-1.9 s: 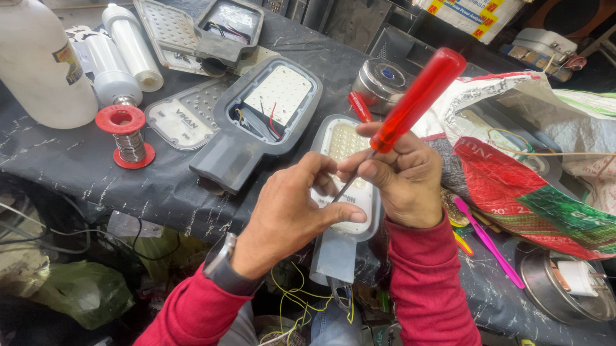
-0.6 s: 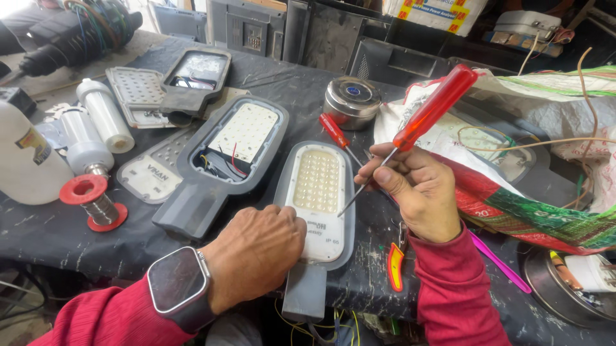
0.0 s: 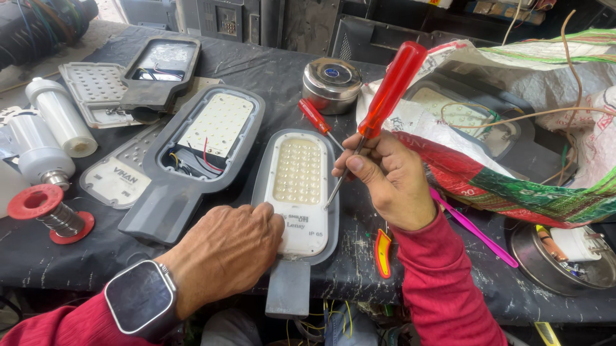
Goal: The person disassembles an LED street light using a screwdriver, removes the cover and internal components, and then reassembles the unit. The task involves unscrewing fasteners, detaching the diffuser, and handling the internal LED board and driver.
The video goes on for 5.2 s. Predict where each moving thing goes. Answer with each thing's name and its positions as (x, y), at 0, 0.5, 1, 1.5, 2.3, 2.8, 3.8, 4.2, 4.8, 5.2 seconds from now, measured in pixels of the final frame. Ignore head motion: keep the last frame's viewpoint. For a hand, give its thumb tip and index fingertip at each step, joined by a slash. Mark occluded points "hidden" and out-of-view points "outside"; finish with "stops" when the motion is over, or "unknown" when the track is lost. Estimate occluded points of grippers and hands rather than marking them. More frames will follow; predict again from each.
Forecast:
large red-handled screwdriver: (377, 113) (378, 116) (369, 113) (372, 114) (347, 112) (361, 119) (359, 107) (369, 109) (364, 109) (377, 106)
left hand: (278, 243)/(262, 236) (245, 146)/(244, 145) (302, 172)/(303, 164) (337, 189)/(333, 188) (329, 184)/(341, 184) (346, 187)/(340, 178) (328, 198)/(322, 190) (322, 201)/(316, 200) stops
right hand: (352, 157)/(347, 144) (354, 154)/(351, 143) (344, 159)/(344, 148) (451, 46)/(407, 44) (401, 88)/(330, 95) (335, 161)/(344, 157) (343, 150)/(343, 129) (348, 149)/(346, 129) (348, 149)/(344, 125) (363, 142)/(357, 122)

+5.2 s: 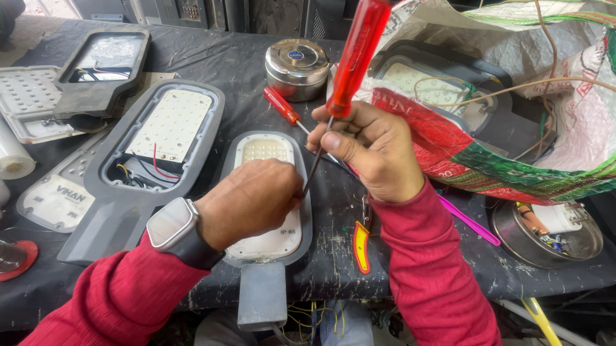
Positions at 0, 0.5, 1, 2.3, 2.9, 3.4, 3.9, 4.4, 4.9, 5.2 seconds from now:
large red-handled screwdriver: (342, 96) (387, 74) (381, 80) (383, 140) (361, 146) (339, 158) (313, 150) (347, 159) (363, 159) (362, 156)
grey LED street light with white cover: (267, 204) (262, 209) (262, 209) (237, 234) (240, 235) (235, 234) (226, 236) (234, 240) (237, 238) (238, 237)
left hand: (292, 202)/(290, 203) (230, 128)/(226, 136) (225, 139)/(214, 133) (227, 304)/(245, 197) (251, 294)/(250, 194) (242, 294)/(242, 196) (282, 233)/(280, 230) (317, 233)/(297, 230) (319, 237)/(293, 237) (314, 234)/(294, 234)
right hand: (329, 137)/(322, 115) (356, 116)/(356, 92) (356, 122)/(353, 99) (419, 88)/(429, 67) (414, 94)/(407, 74) (417, 115)/(383, 85) (276, 202)/(283, 168) (316, 206)/(312, 176) (313, 205)/(318, 177) (315, 206)/(320, 175)

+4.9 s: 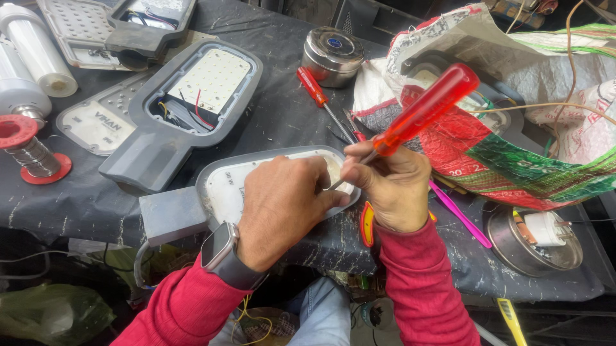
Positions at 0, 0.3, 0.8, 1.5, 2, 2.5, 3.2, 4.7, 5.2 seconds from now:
large red-handled screwdriver: (397, 136) (396, 133) (434, 108) (414, 121) (408, 127) (403, 124) (435, 102) (416, 124) (413, 124)
left hand: (341, 201)/(317, 198) (337, 197)/(318, 195) (311, 211)/(310, 215) (316, 204)/(301, 201) (273, 115)/(263, 126) (345, 177)/(335, 175) (361, 184)/(355, 174) (375, 181)/(361, 157) (373, 192)/(357, 166)
right hand: (344, 169)/(351, 146) (346, 170)/(353, 146) (397, 143)/(399, 127) (383, 151)/(385, 140) (374, 157)/(378, 148) (371, 160)/(376, 150) (499, 45)/(445, 87) (383, 150)/(395, 131) (378, 154)/(383, 136)

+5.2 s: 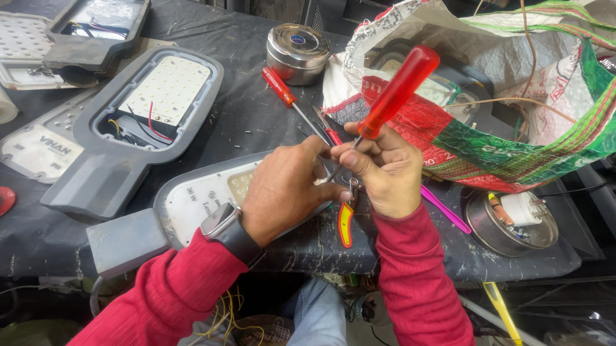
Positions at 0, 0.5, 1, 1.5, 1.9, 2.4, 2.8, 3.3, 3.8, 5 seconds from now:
large red-handled screwdriver: (377, 118) (369, 113) (428, 113) (411, 109) (395, 114) (389, 120) (382, 124) (383, 152) (413, 127) (396, 131)
left hand: (343, 194)/(324, 169) (306, 198)/(305, 198) (316, 197)/(309, 195) (277, 119)/(270, 124) (281, 133)/(263, 140) (315, 182)/(321, 170) (325, 189)/(322, 180) (342, 192)/(329, 193) (347, 194)/(337, 183) (356, 185)/(350, 179)
right hand: (345, 154)/(349, 134) (343, 156)/(344, 140) (381, 136)/(389, 121) (371, 138)/(378, 128) (360, 140)/(366, 131) (354, 148)/(359, 138) (348, 153)/(355, 145) (452, 148)/(455, 96) (494, 78)/(415, 101) (471, 99)/(365, 115)

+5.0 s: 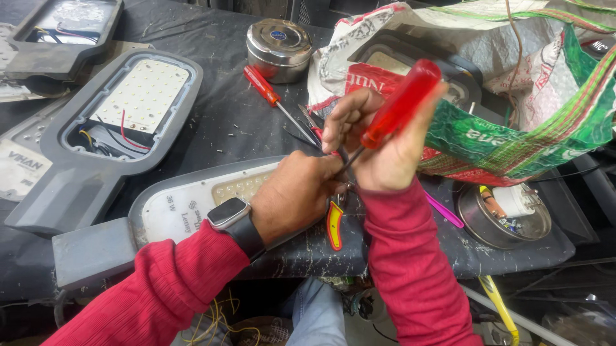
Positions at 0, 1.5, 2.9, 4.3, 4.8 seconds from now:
large red-handled screwdriver: (379, 132) (397, 127) (400, 130) (397, 156) (381, 175)
grey LED street light with white cover: (210, 210) (217, 211) (208, 228) (208, 239) (210, 239)
left hand: (343, 188)/(337, 182) (320, 200)/(316, 198) (286, 184)/(284, 183) (344, 214)/(330, 207) (346, 218)/(331, 211)
right hand: (454, 96)/(347, 116) (355, 160)/(358, 146) (358, 150)/(367, 144) (348, 189)/(358, 180) (542, 50)/(469, 43)

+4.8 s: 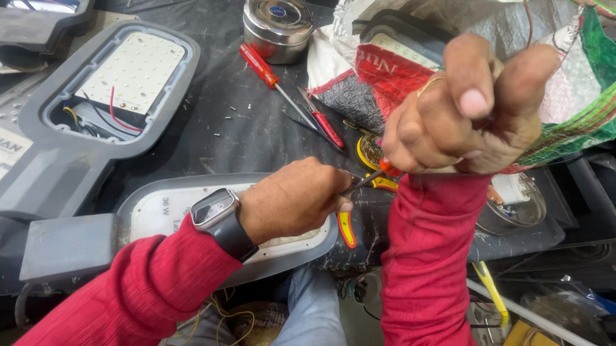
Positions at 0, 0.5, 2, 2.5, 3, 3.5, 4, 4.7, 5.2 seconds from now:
large red-handled screwdriver: (393, 163) (409, 132) (412, 136) (443, 128) (434, 141) (420, 142) (352, 103) (345, 92) (360, 103)
left hand: (350, 208)/(333, 200) (354, 197)/(364, 179) (321, 211)/(324, 208) (326, 222)/(325, 211) (284, 116)/(258, 118) (308, 178)/(303, 179) (326, 181)/(318, 180) (333, 152)/(344, 149) (347, 161)/(328, 155)
right hand: (587, 25)/(504, 16) (497, 63)/(401, 105) (362, 176)/(369, 152) (400, 157)/(408, 141) (386, 165)/(403, 150) (372, 163)/(391, 148) (331, 133)/(355, 94) (415, 2)/(358, 25) (434, 13)/(374, 57)

